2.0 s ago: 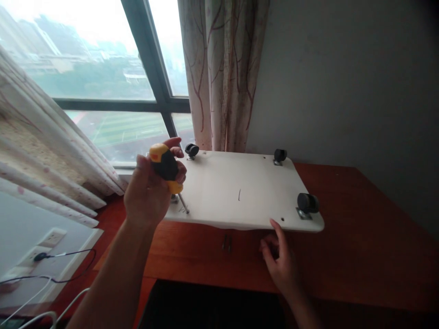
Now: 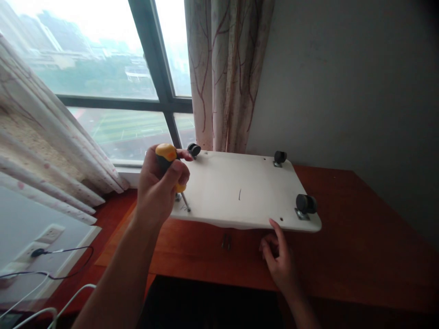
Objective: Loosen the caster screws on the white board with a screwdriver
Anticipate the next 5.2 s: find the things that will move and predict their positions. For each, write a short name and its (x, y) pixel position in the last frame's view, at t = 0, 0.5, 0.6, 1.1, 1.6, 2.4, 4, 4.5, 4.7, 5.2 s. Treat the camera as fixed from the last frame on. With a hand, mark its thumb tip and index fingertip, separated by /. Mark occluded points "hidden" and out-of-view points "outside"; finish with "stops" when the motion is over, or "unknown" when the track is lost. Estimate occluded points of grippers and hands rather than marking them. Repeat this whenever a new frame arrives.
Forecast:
yellow and black screwdriver: (174, 174) (174, 174) (170, 174) (174, 174) (177, 170) (183, 173) (180, 174) (177, 174) stops
left hand: (178, 158)/(175, 153) (186, 165)/(171, 148) (185, 164)/(167, 135) (192, 171)/(166, 144) (188, 171)/(182, 135) (181, 173)/(181, 142) (183, 176)/(179, 137) (186, 179)/(172, 139) (187, 180)/(172, 137) (189, 179)/(172, 143)
right hand: (264, 242)/(268, 221) (265, 242)/(269, 220) (265, 242)/(269, 220) (264, 242)/(268, 220) (264, 242)/(269, 220) (264, 242)/(268, 221) (265, 242)/(269, 220) (264, 243)/(269, 221) (250, 238)/(248, 222) (179, 212)/(189, 206)

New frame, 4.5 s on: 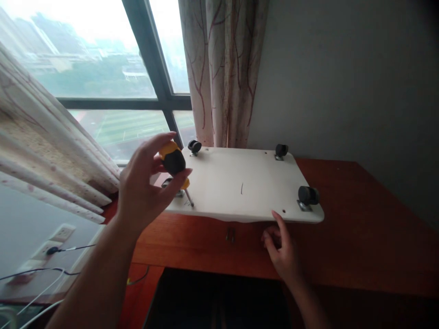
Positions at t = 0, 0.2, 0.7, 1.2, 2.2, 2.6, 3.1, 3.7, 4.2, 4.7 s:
yellow and black screwdriver: (178, 169) (177, 169) (175, 170) (138, 160) (139, 162) (151, 169) (160, 171) (163, 161) (193, 115) (197, 118)
small metal screw: (193, 205) (193, 205) (192, 205) (193, 201) (196, 192) (231, 230) (241, 236) (236, 235) stops
left hand: (188, 174)/(171, 134) (188, 175)/(172, 133) (191, 174)/(172, 139) (163, 164)/(112, 115) (163, 168)/(113, 127) (170, 177)/(135, 136) (175, 177)/(146, 139) (181, 168)/(151, 128) (195, 112)/(187, 92) (199, 115)/(192, 98)
right hand: (267, 234)/(272, 213) (253, 230)/(250, 214) (183, 207)/(192, 201) (197, 204)/(187, 205) (194, 192)/(189, 192) (238, 235)/(236, 237) (245, 245)/(241, 247) (264, 236)/(263, 217) (261, 231)/(267, 213) (262, 232)/(266, 217)

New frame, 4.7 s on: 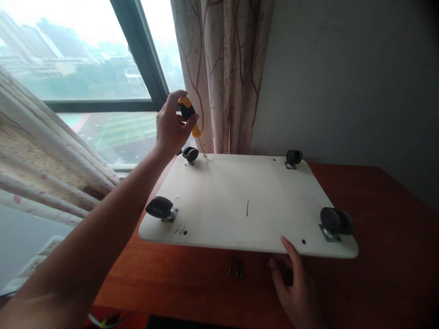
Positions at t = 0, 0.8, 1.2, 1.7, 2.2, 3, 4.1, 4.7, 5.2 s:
yellow and black screwdriver: (191, 121) (191, 119) (193, 119) (192, 119) (199, 123) (204, 123) (203, 124) (200, 122) (200, 121)
left hand: (194, 117)/(184, 96) (195, 118)/(187, 96) (196, 118)/(191, 96) (195, 117)/(189, 95) (202, 124)/(200, 102) (206, 121)/(212, 100) (205, 122)/(207, 102) (200, 126)/(203, 99) (199, 124)/(200, 97)

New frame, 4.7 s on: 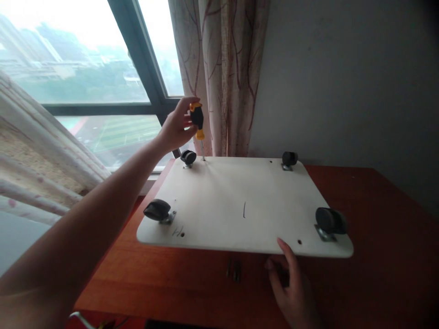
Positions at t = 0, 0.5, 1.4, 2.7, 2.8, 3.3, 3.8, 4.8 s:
left hand: (198, 129)/(200, 103) (197, 127)/(198, 101) (200, 126)/(198, 101) (196, 123)/(194, 99) (194, 121)/(195, 96) (197, 123)/(189, 99) stops

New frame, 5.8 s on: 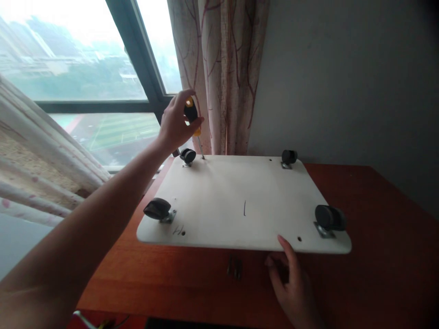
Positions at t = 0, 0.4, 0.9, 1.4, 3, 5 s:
yellow and black screwdriver: (193, 121) (195, 121) (192, 122) (176, 126) (147, 212) (250, 299)
small metal screw: (203, 157) (203, 157) (203, 157) (201, 157) (245, 269) hidden
left hand: (198, 123)/(197, 95) (200, 122)/(198, 94) (199, 122)/(193, 100) (184, 124)/(176, 98) (164, 214)/(125, 191) outside
right hand: (271, 260)/(274, 239) (282, 267)/(273, 247) (227, 179)/(228, 177) (198, 142)/(204, 144) (248, 281)/(244, 278) (266, 300)/(245, 278)

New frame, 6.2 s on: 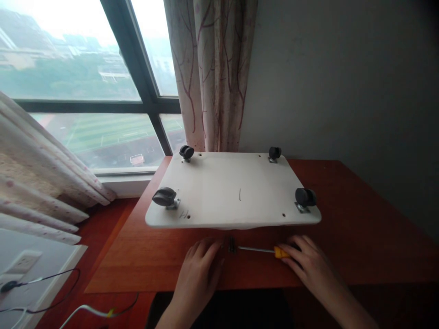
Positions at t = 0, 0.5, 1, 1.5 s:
yellow and black screwdriver: (280, 252) (274, 252) (268, 252) (268, 252)
left hand: (216, 258)/(223, 244) (224, 256)/(231, 248) (217, 260)/(225, 250) (216, 260)/(224, 250)
right hand: (286, 255)/(277, 247) (280, 255)/(270, 247) (274, 255)/(265, 245) (278, 256)/(268, 244)

